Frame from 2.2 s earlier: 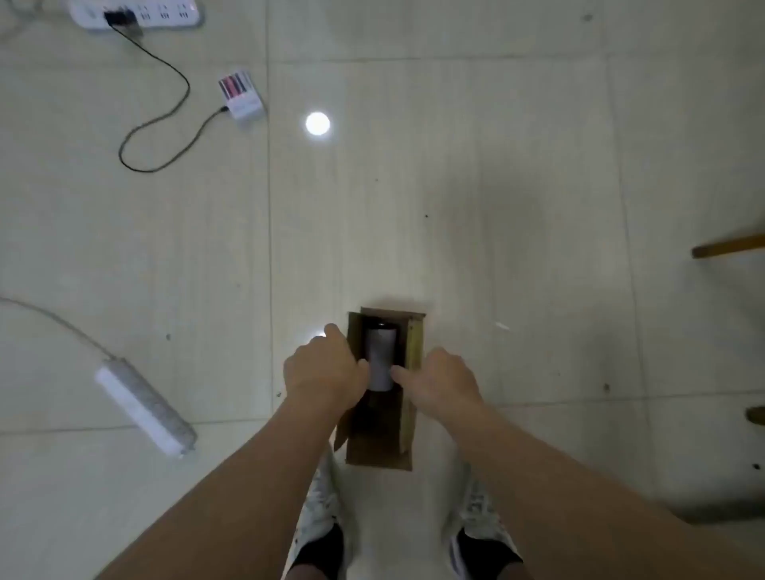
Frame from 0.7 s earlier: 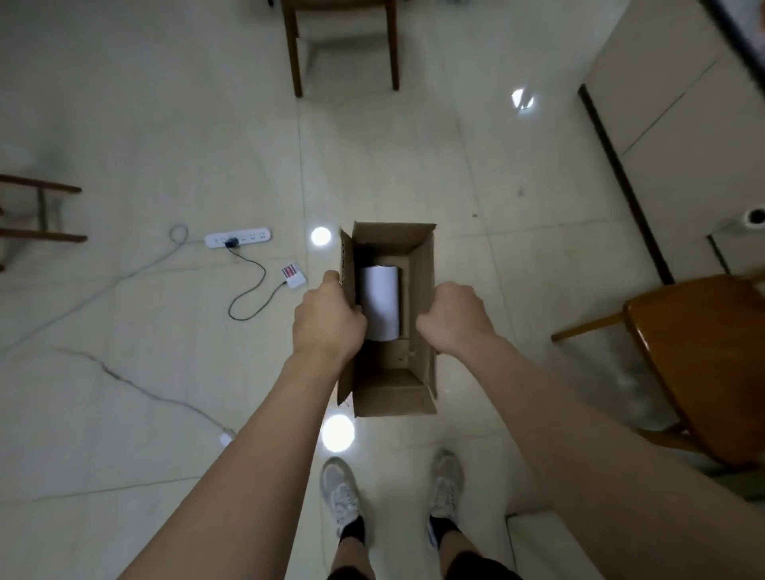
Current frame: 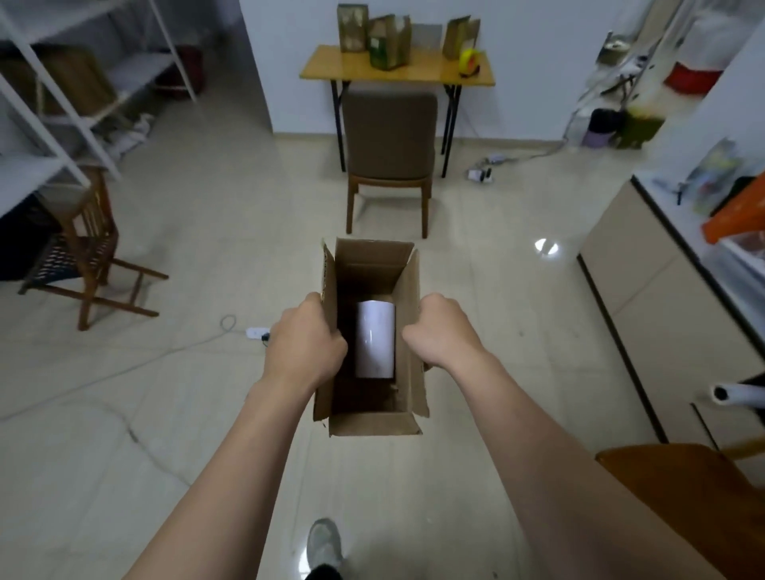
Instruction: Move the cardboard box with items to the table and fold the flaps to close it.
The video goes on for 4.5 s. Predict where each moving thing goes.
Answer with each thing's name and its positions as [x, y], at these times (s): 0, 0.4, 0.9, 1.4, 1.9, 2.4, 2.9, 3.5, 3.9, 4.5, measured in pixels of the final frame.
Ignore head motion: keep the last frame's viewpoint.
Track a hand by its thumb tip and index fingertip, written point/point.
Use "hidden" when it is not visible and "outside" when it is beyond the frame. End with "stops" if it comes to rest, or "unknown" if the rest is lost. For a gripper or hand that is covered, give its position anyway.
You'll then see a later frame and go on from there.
small brown cardboard box containing a white roll: [373, 338] [343, 256] [339, 178] [350, 121] [319, 82] [306, 52] [288, 32] [274, 12] outside outside
left hand: [325, 324]/[320, 317] [305, 246]/[302, 245] [307, 168]/[307, 169] [323, 112]/[321, 113] [297, 73]/[295, 74] [288, 45]/[287, 47] [271, 27]/[269, 27] [260, 4]/[260, 6] outside outside
right hand: [422, 331]/[422, 332] [384, 250]/[383, 253] [371, 175]/[376, 172] [376, 120]/[381, 117] [339, 81]/[343, 82] [323, 53]/[325, 49] [304, 33]/[307, 27] [288, 14]/[289, 12] [296, 4]/outside outside

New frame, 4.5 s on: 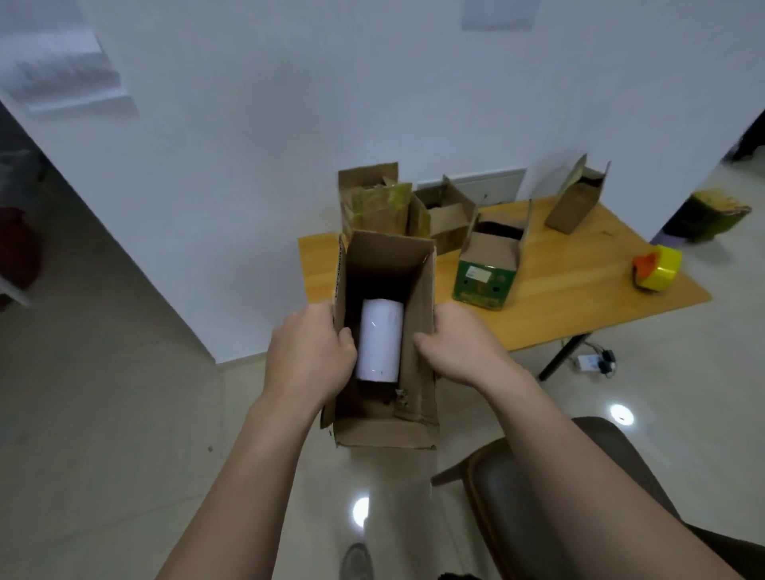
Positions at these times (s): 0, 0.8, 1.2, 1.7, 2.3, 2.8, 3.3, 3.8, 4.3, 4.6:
small brown cardboard box containing a white roll: [384, 341] [504, 198] [521, 161] [544, 146] [605, 141] [574, 194] [535, 215] [520, 237] [552, 265] [568, 263]
left hand: [340, 321]/[337, 327] [478, 180]/[477, 181] [494, 145]/[493, 147] [524, 138]/[522, 142] [586, 129]/[588, 131] [554, 190]/[556, 191] [519, 212]/[514, 209] [504, 232]/[502, 233] [538, 246]/[534, 252] [555, 238]/[550, 245]
right hand: [422, 335]/[437, 340] [531, 205]/[550, 205] [545, 163]/[557, 167] [567, 144]/[580, 142] [623, 136]/[628, 146] [584, 193]/[594, 187] [546, 213]/[556, 216] [532, 229]/[533, 233] [560, 236]/[569, 245] [580, 241]/[591, 246]

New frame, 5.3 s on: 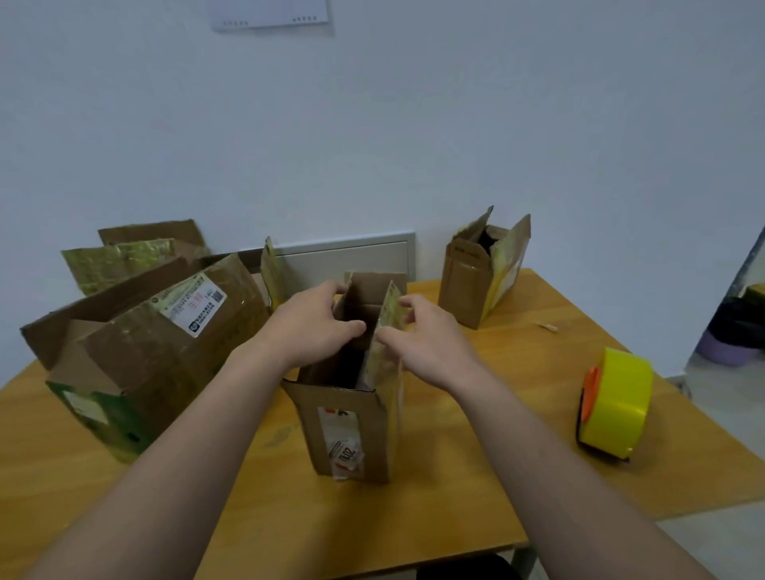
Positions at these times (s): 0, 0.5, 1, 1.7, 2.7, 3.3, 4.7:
small brown cardboard box containing a white roll: [353, 383] [354, 382] [361, 373] [372, 377] [368, 388] [370, 387] [384, 373]
left hand: [364, 318]/[351, 286] [343, 326]/[347, 288] [322, 363]/[320, 298] [349, 367]/[328, 315] [357, 333]/[360, 311] [364, 337]/[367, 310] [375, 328]/[378, 314]
right hand: [377, 324]/[397, 291] [349, 334]/[370, 292] [389, 315]/[381, 288] [382, 299]/[378, 273] [368, 313]/[359, 297] [372, 317]/[380, 300] [401, 312]/[410, 289]

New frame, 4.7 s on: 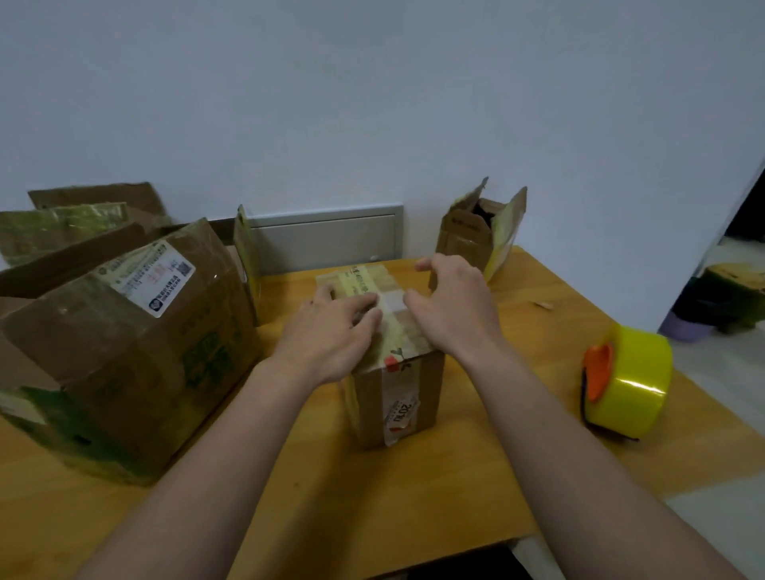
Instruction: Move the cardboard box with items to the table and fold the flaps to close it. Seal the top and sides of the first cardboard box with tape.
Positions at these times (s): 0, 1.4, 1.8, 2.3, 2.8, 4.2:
small brown cardboard box containing a white roll: [382, 356] [360, 349] [353, 343] stops
orange tape dispenser with yellow tape roll: [625, 383] [530, 404] [540, 412] [523, 412] [522, 442] [492, 312]
left hand: [376, 305]/[377, 291] [427, 304]/[403, 276] [435, 379]/[461, 328] [434, 401]/[422, 365] [438, 434]/[416, 411] [383, 268]/[386, 254]
right hand: [406, 288]/[415, 262] [477, 354]/[509, 311] [526, 401]/[499, 345] [512, 423]/[491, 354] [490, 439]/[490, 388] [401, 247]/[443, 268]

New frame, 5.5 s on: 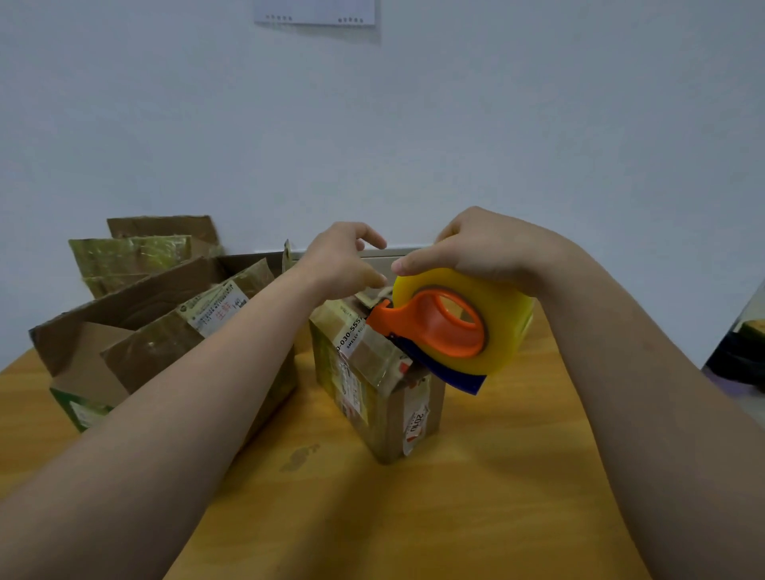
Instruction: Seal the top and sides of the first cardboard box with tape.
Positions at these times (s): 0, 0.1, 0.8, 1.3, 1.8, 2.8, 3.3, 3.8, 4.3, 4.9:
small brown cardboard box containing a white roll: [377, 374] [376, 373] [389, 383] [431, 415] stops
orange tape dispenser with yellow tape roll: [454, 323] [451, 321] [468, 303] [463, 338] [461, 335] [458, 335] [452, 334] [436, 314] [431, 327] [430, 318]
left hand: [385, 280]/[385, 245] [380, 263]/[374, 250] [390, 343]/[380, 328] [374, 364]/[382, 351] [382, 322]/[376, 340] [382, 328]/[374, 341] [374, 332]/[367, 344] [354, 335]/[348, 341] [351, 338]/[344, 343] [347, 337]/[337, 342]
right hand: [385, 263]/[428, 273] [381, 262]/[430, 272] [426, 294]/[429, 265] [418, 283]/[454, 302] [441, 284]/[446, 294] [429, 287]/[424, 290] [484, 283]/[465, 332] [440, 243]/[447, 294] [463, 280]/[436, 311] [435, 270]/[429, 298]

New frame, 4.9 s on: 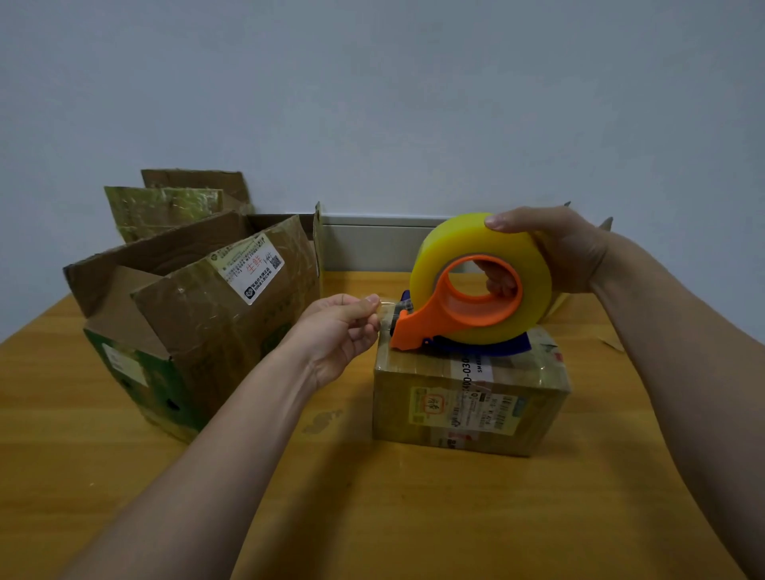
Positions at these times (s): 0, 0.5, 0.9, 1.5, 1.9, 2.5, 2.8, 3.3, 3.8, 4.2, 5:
orange tape dispenser with yellow tape roll: [476, 287] [493, 283] [504, 287] [501, 286] [498, 287] [497, 293] [500, 290] [513, 281] [520, 288] [507, 287] [485, 278]
left hand: [380, 302]/[370, 307] [375, 296]/[365, 302] [369, 295]/[356, 303] [394, 309]/[384, 322] [376, 298]/[379, 296] [371, 296]/[372, 290] [370, 294]/[369, 288] [364, 296]/[362, 290] [371, 298]/[370, 292] [373, 312]/[371, 307] [375, 325]/[374, 322]
right hand: [492, 230]/[478, 263] [509, 202]/[496, 259] [509, 220]/[492, 263] [519, 252]/[504, 271] [513, 258]/[488, 270] [528, 264]/[493, 277] [532, 259]/[493, 273] [509, 224]/[501, 249] [552, 229]/[506, 262] [491, 218]/[492, 256] [441, 216]/[461, 243]

